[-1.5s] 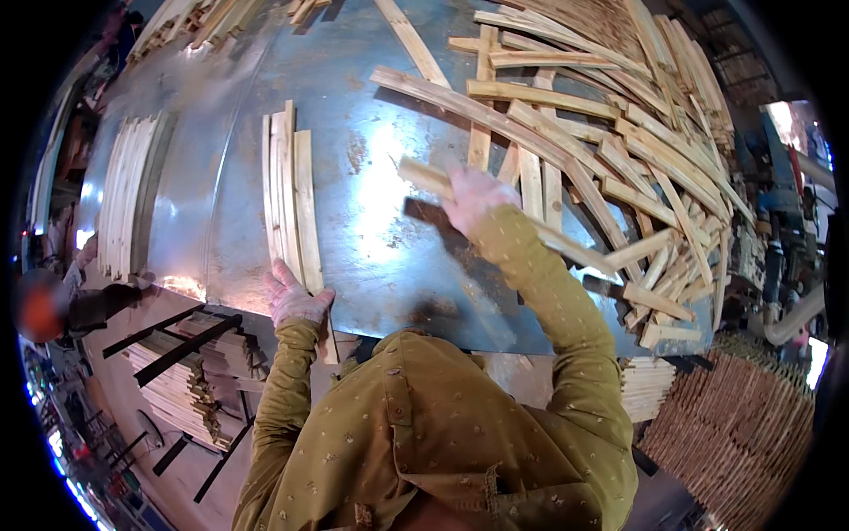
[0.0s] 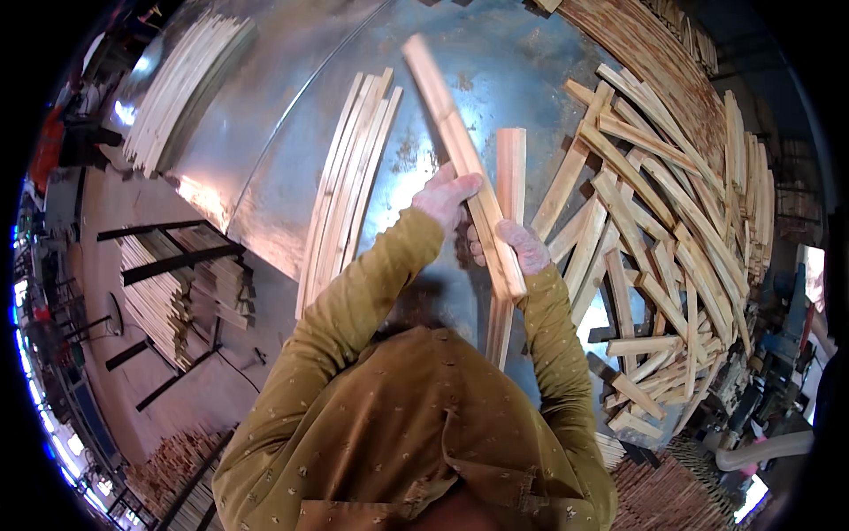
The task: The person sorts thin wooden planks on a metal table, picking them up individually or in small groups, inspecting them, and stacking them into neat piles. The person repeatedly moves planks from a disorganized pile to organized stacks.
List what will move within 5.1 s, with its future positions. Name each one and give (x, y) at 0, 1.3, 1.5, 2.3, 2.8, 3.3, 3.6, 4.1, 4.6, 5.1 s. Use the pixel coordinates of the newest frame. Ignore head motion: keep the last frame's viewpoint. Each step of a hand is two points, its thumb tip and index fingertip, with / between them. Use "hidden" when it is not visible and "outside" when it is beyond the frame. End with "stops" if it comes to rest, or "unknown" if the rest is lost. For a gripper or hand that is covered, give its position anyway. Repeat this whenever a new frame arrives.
small bundle of pale planks: (337, 186) (367, 128) outside (289, 145) (196, 115) stops
thin wooden plank: (570, 166) (570, 166) (570, 166) (570, 166) (570, 166) (576, 184) (569, 175) (540, 186) (483, 218) (483, 218)
thin wooden plank: hidden hidden hidden hidden hidden (631, 198) (631, 198) (631, 198) (631, 206) (562, 250)
left hand: (464, 181)/(468, 169) (344, 68)/(342, 27) outside (271, 147)/(272, 142) (196, 166)/(188, 152) (395, 251)/(405, 234) (480, 231)/(481, 235) (485, 253)/(488, 249) (407, 284)/(407, 283) (466, 318)/(460, 323)
right hand: (504, 222)/(476, 217) (445, 38)/(469, 27) outside (288, 173)/(343, 143) (208, 152)/(214, 135) (526, 248)/(571, 257) (509, 251)/(543, 247) (537, 301)/(579, 297) (558, 169)/(562, 160) (466, 314)/(503, 276)

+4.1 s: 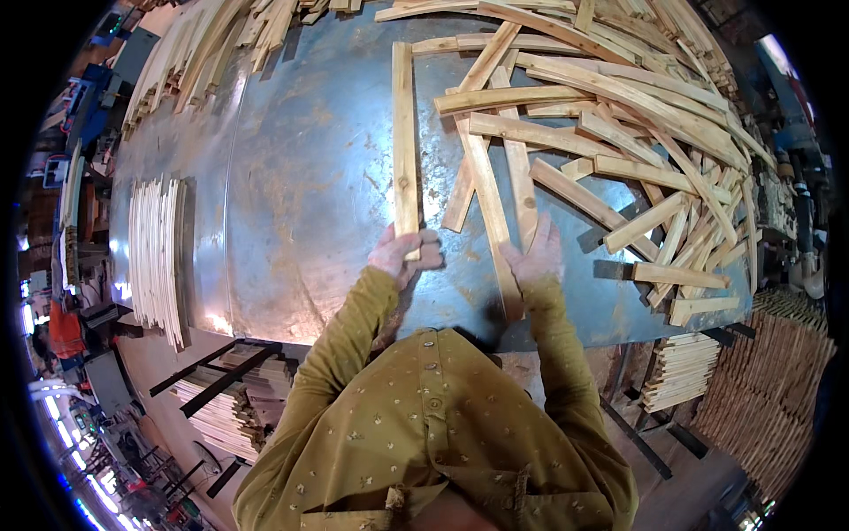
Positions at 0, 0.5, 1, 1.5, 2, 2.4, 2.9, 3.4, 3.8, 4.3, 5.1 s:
thin wooden plank: (405, 149) (370, 208) (370, 208) (370, 208) (370, 208) (370, 208) (366, 219) (297, 206) (284, 215) (273, 211) (273, 211)
thin wooden plank: (517, 97) (526, 99) (457, 185) outside hidden hidden hidden hidden hidden hidden hidden
thin wooden plank: (488, 212) (488, 212) (488, 212) (460, 165) (486, 201) (420, 212) (300, 229) (288, 203) (274, 209) stops
thin wooden plank: (519, 166) (519, 166) (519, 166) (519, 166) (484, 191) (459, 210) (302, 235) (287, 208) (274, 209) stops
thin wooden plank: (472, 162) (472, 162) (472, 162) (472, 162) (472, 162) (472, 162) (472, 162) (342, 139) (280, 209) (270, 210) (270, 210)
thin wooden plank: hidden hidden hidden hidden hidden hidden (444, 52) (444, 52) (444, 52) (313, 146) (277, 208)
thin wooden plank: hidden hidden hidden hidden hidden hidden hidden hidden hidden (441, 70) (406, 26)
left hand: (416, 233)/(421, 228) (361, 298)/(373, 297) (412, 298)/(421, 305) (301, 28)/(293, 35) (414, 230)/(419, 229) (425, 231)/(430, 229) (322, 244)/(306, 238) (316, 260)/(290, 252) (315, 277)/(271, 265) (237, 264)/(244, 259) (263, 230)/(306, 237)
right hand: (506, 245)/(546, 216) (438, 120)/(439, 111) (418, 295)/(423, 243) (475, 258)/(504, 221) (475, 281)/(479, 254) (467, 256)/(467, 241) (365, 291)/(375, 239) (370, 209)/(383, 179) (354, 159)/(355, 152) (337, 149)/(333, 133) (408, 31)/(409, 20)

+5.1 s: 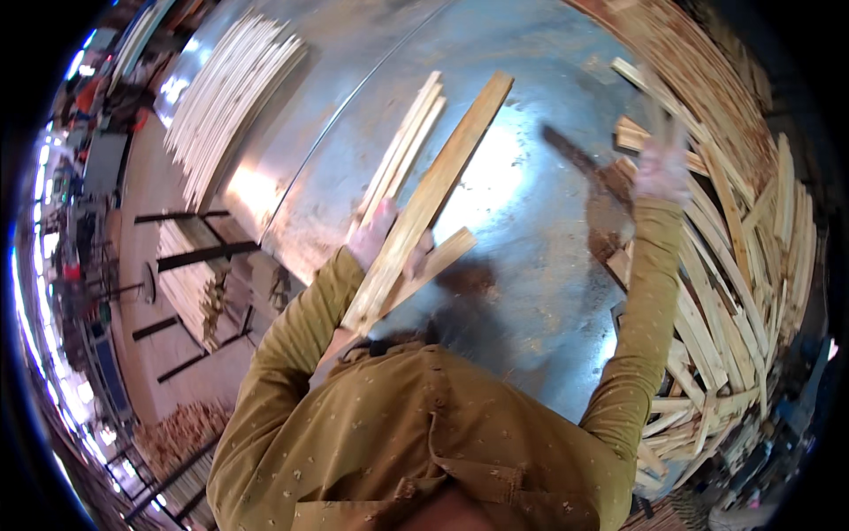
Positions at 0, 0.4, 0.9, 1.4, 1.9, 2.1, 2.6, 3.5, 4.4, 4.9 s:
thin wooden plank: (427, 196) (448, 193) (502, 137) outside hidden hidden hidden hidden hidden hidden
thin wooden plank: (411, 281) (411, 281) (411, 281) (411, 281) (412, 281) (378, 284) (396, 220) (391, 179) hidden hidden
thin wooden plank: (659, 126) (584, 125) (530, 104) (592, 1) hidden hidden hidden hidden hidden hidden
thin wooden plank: hidden (645, 192) (645, 192) (643, 200) (638, 190) (641, 125) (456, 230) (418, 169) hidden hidden
knotty wooden plank: hidden hidden hidden hidden hidden hidden (657, 201) (440, 216) (397, 235) (442, 195)
thin wooden plank: hidden hidden hidden hidden hidden hidden hidden (663, 302) (667, 298) (645, 326)
left hand: (388, 198)/(425, 235) (442, 233)/(453, 209) (495, 219)/(499, 172) (482, 63)/(455, 18) (392, 330)/(369, 268) (387, 305)/(358, 248) (417, 222)/(370, 171) (391, 285)/(362, 236) (353, 319)/(365, 317) (394, 298)/(408, 305)
right hand: (656, 131)/(662, 117) (584, 171)/(591, 174) (603, 207)/(624, 191) (673, 231)/(695, 220) (608, 182)/(630, 156) (628, 131)/(647, 115) (434, 181)/(458, 160) (455, 138)/(472, 153) (645, 272)/(668, 249) (584, 328)/(602, 293)

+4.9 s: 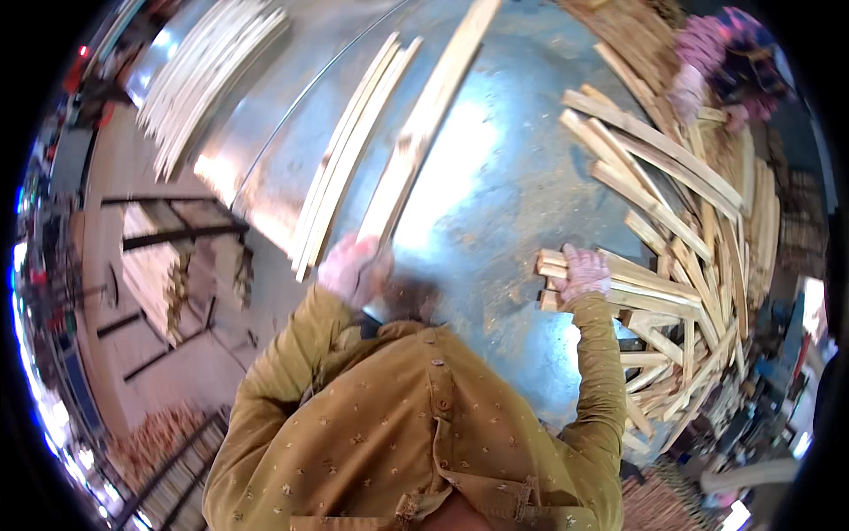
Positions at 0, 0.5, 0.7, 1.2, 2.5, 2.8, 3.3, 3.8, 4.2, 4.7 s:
thin wooden plank: (617, 269) (595, 275) (546, 205) (462, 163) (349, 158) (349, 158) (349, 158) (349, 158) hidden hidden
thin wooden plank: (617, 284) (595, 286) (555, 212) (526, 219) (356, 162) (356, 162) (356, 162) (356, 162) hidden hidden
thin wooden plank: hidden (619, 302) (619, 302) (619, 302) (604, 294) (578, 260) (450, 209) (413, 174) (337, 153) (337, 153)
thin wooden plank: hidden hidden (603, 317) (603, 317) (600, 313) (573, 296) (526, 233) (426, 181) (349, 159) (349, 159)
thin wooden plank: hidden hidden hidden hidden hidden hidden (636, 202) (636, 202) (611, 168) (567, 217)
thin wooden plank: hidden hidden hidden hidden hidden hidden hidden (651, 188) (628, 164) (588, 236)
thin wooden plank: hidden hidden hidden hidden hidden hidden hidden (615, 171) (607, 159) (574, 228)
left hand: (372, 238)/(385, 246) (515, 153)/(500, 175) (496, 240)/(502, 262) (440, 224)/(424, 209) (412, 240)/(409, 195) (488, 239)/(481, 213) (465, 165)/(477, 188) (436, 197)/(405, 171) (373, 187)/(345, 146) (514, 284)/(523, 218)
right hand: (556, 281)/(570, 247) (493, 290)/(489, 271) (450, 289)/(450, 264) (517, 225)/(495, 226) (516, 290)/(548, 251) (435, 282)/(560, 148) (512, 262)/(514, 249) (576, 205)/(593, 185) (623, 183)/(627, 153) (552, 276)/(580, 264)

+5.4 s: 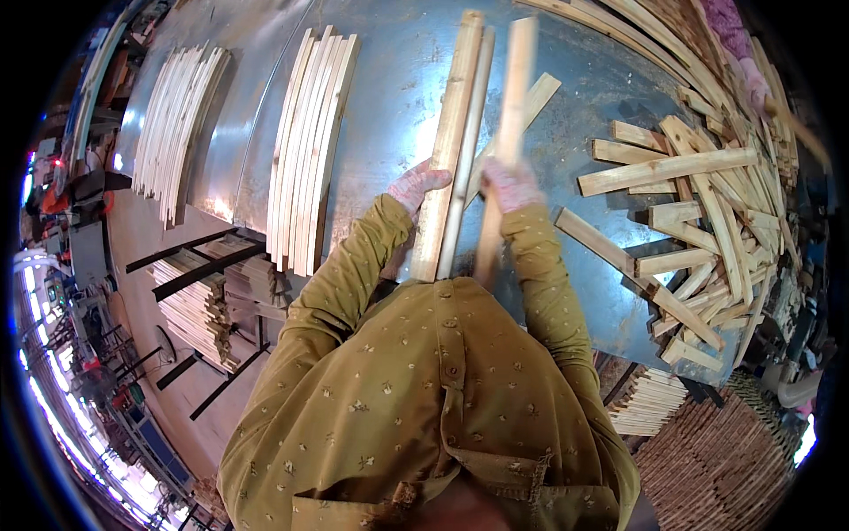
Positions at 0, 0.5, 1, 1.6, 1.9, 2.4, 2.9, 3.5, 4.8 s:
thin wooden plank: (447, 146) (331, 131) (321, 148) (321, 148) hidden hidden hidden hidden hidden
thin wooden plank: (466, 153) (440, 154) (385, 151) (330, 148) (330, 148) hidden hidden hidden hidden
thin wooden plank: (511, 133) (511, 133) (492, 156) (383, 148) (355, 130) (355, 130) (355, 130) (355, 130) hidden
thin wooden plank: (507, 146) (493, 163) (488, 133) (417, 158) (406, 129) (370, 108) (384, 105) (372, 114) (372, 114)
thin wooden plank: (624, 263) (624, 263) (624, 263) (624, 263) (624, 263) (620, 252) (528, 42) (417, 113) (367, 130)
thin wooden plank: hidden hidden hidden hidden hidden (611, 66) (611, 68) (611, 70) (479, 85)
thin wooden plank: hidden hidden hidden hidden hidden hidden hidden (601, 50) (470, 177)
left hand: (447, 170)/(454, 168) (354, 185)/(330, 149) (375, 209)/(356, 177) (386, 214)/(365, 195) (385, 213)/(366, 185) (380, 198)/(382, 197) (381, 213)/(340, 175) (405, 186)/(390, 175) (420, 244)/(432, 206)
right hand: (488, 164)/(496, 157) (511, 141)/(484, 146) (463, 152)/(522, 127) (430, 121)/(406, 138) (410, 122)/(416, 111) (569, 228)/(577, 189) outside (611, 96)/(626, 56) (545, 111)/(544, 79)

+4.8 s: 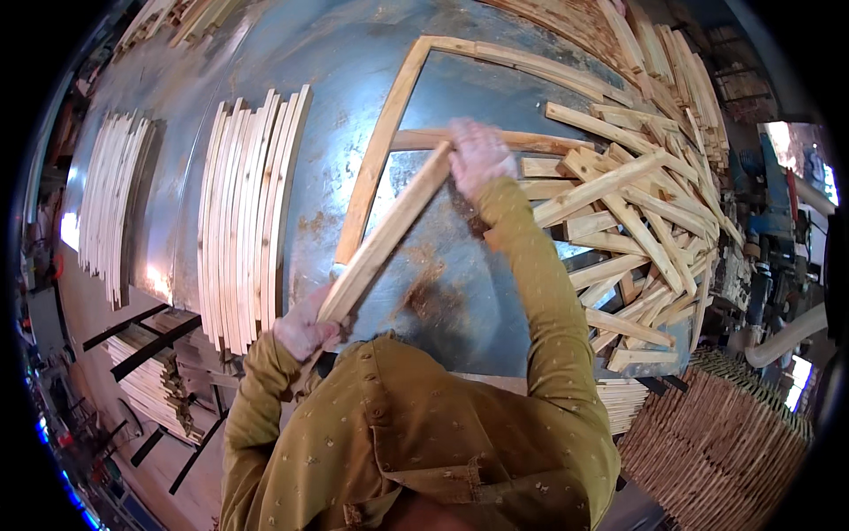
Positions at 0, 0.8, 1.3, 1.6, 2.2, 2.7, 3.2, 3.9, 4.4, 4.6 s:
thin wooden plank: (378, 149) (317, 192) (325, 192) (339, 198) (281, 211) hidden hidden hidden hidden hidden
thin wooden plank: (385, 236) (334, 195) (352, 201) (362, 197) (311, 195) hidden hidden hidden hidden hidden
thin wooden plank: (497, 139) (393, 189) (340, 191) (349, 193) (298, 205) hidden hidden hidden hidden hidden
thin wooden plank: (544, 66) (544, 66) (544, 66) (375, 190) (342, 221) (317, 192) stops
wide bundle of pale planks: (244, 219) (244, 219) (244, 219) (244, 219) (244, 219) (281, 217) (280, 201) stops
thin wooden plank: hidden hidden hidden hidden hidden hidden (222, 182) (266, 141) (129, 218) (113, 215)
left hand: (339, 321)/(345, 281) (327, 277)/(309, 239) (335, 258)/(322, 233) (330, 216)/(345, 221) (305, 260)/(283, 241) (225, 267)/(224, 264) (211, 150)/(199, 128) (245, 234)/(228, 190) (135, 273)/(129, 272) (111, 259)/(106, 259)
right hand: (445, 164)/(441, 131) (405, 179)/(394, 168) (369, 83)/(379, 54) (361, 232)/(371, 214) (327, 253)/(355, 224) (299, 199)/(335, 185) (326, 149)/(348, 138) (308, 211)/(332, 191) (302, 209)/(324, 187) (301, 206)/(326, 185)

